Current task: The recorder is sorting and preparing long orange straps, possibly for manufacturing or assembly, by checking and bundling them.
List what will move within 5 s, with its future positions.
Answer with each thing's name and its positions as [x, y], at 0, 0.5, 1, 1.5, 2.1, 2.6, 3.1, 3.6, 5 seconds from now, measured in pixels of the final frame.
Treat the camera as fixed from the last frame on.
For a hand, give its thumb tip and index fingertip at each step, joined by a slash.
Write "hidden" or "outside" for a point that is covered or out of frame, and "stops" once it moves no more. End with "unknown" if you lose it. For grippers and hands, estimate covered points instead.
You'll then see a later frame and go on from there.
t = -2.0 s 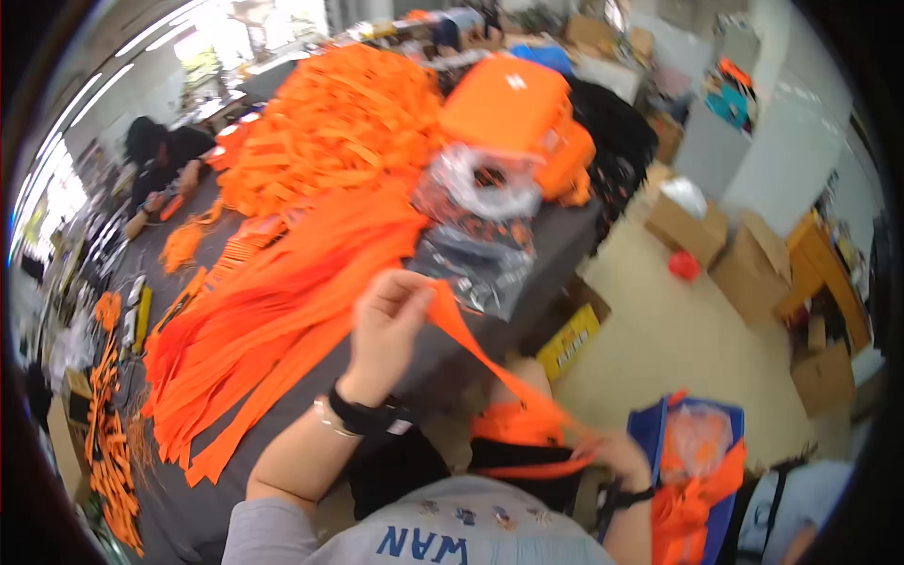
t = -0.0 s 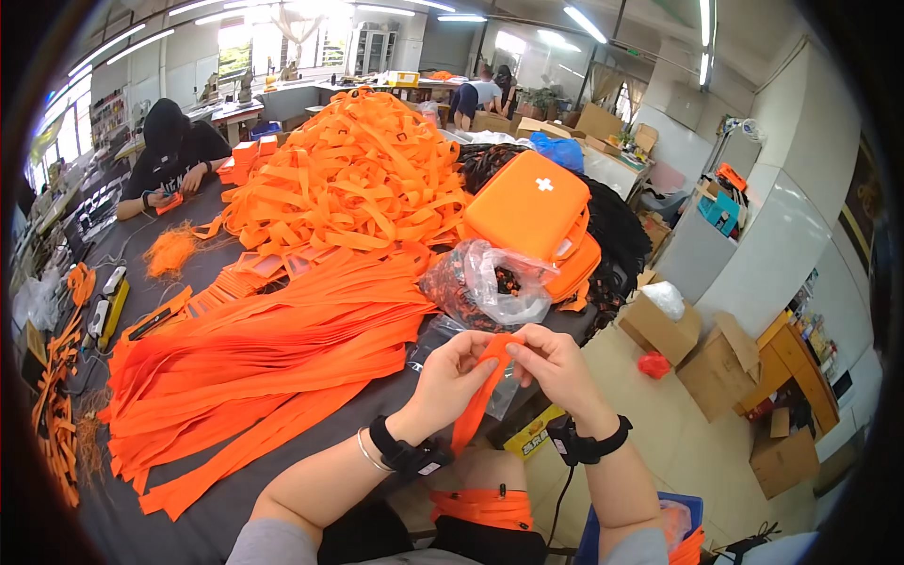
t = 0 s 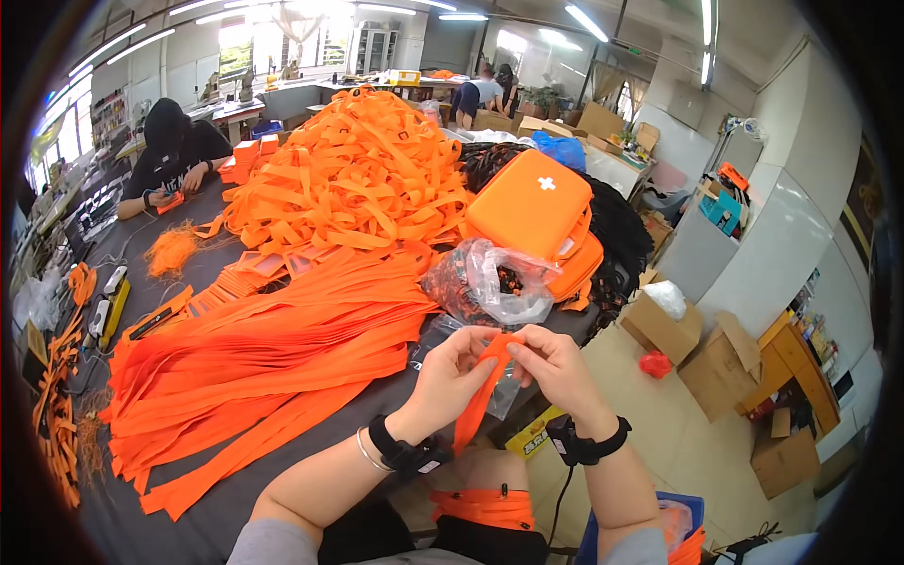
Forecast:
long orange zipper strap: [477, 398] [477, 410] [484, 393] [332, 171] [498, 450] [501, 446] [473, 462] stops
zipper slider with black pull: hidden hidden hidden hidden hidden hidden [514, 397] [492, 440] [499, 427]
right hand: [510, 347]/[504, 349] [501, 356]/[499, 366] [514, 326]/[503, 335] [537, 253]/[532, 255] [520, 291]/[521, 286] [553, 259]/[549, 263] [535, 396]/[532, 385] [492, 441]/[491, 429] [501, 435]/[502, 423]

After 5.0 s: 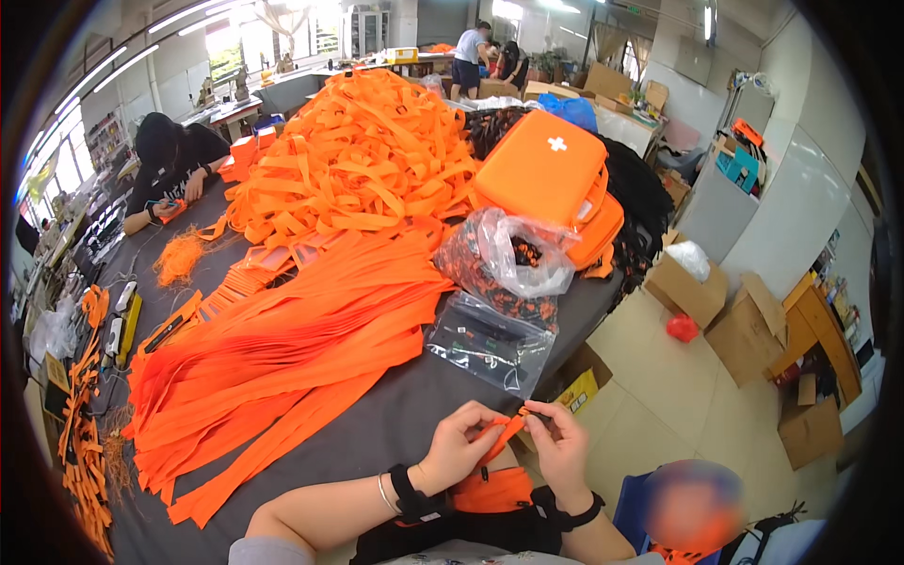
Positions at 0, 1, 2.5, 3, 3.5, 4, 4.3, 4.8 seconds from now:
zipper slider with black pull: [524, 411] [516, 415] [511, 421] [516, 421] [526, 422] [522, 422] [517, 426] [519, 436]
right hand: [527, 420]/[527, 406] [517, 425]/[523, 415] [516, 427]/[517, 415] [517, 432]/[517, 417] [525, 428]/[528, 417] [524, 430]/[524, 419] [518, 435]/[520, 423] [511, 439]/[517, 430]

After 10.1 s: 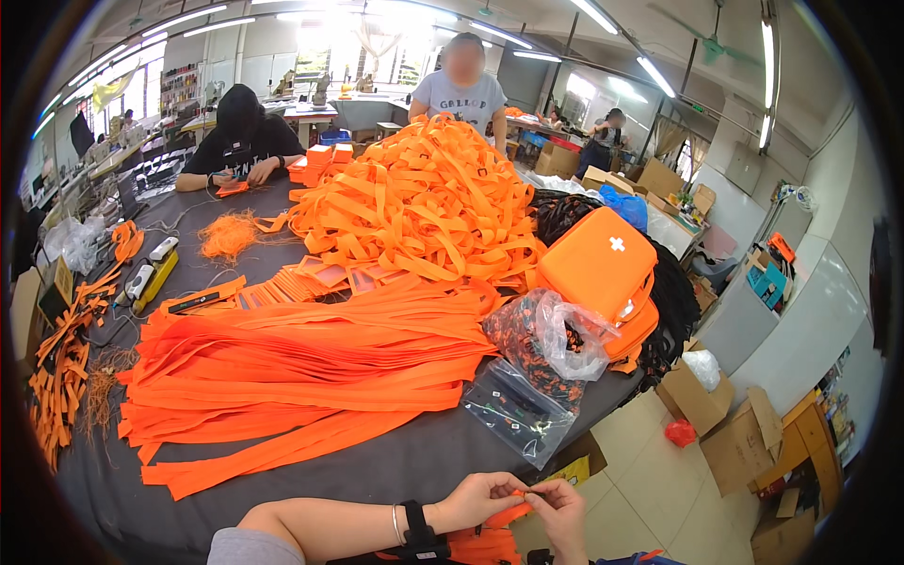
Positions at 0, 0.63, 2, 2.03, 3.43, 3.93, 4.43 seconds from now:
zipper slider with black pull: [527, 490] [526, 481] [526, 479] [526, 479] [514, 472] [518, 471] [526, 481]
left hand: [521, 500]/[525, 492] [517, 489]/[523, 483] [518, 488]/[524, 481] [518, 488]/[524, 481] [505, 480]/[509, 474] [505, 483]/[514, 474] [510, 489]/[521, 483]

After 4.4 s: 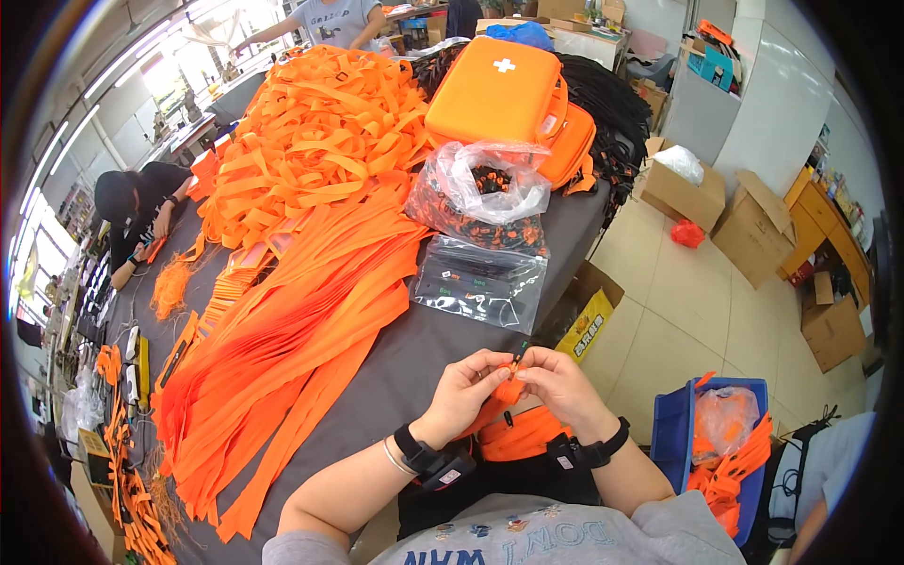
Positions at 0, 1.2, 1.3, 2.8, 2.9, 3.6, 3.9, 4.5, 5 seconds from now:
long orange zipper strap: [500, 397] [515, 388] [520, 390] [528, 394] [526, 396] [520, 398] stops
zipper slider with black pull: [518, 356] [531, 365] [536, 367] [534, 372] stops
left hand: [505, 372]/[514, 361] [517, 380]/[519, 362] [520, 379]/[523, 361] [527, 385]/[532, 374] [529, 383]/[531, 376] [523, 389]/[525, 385] stops

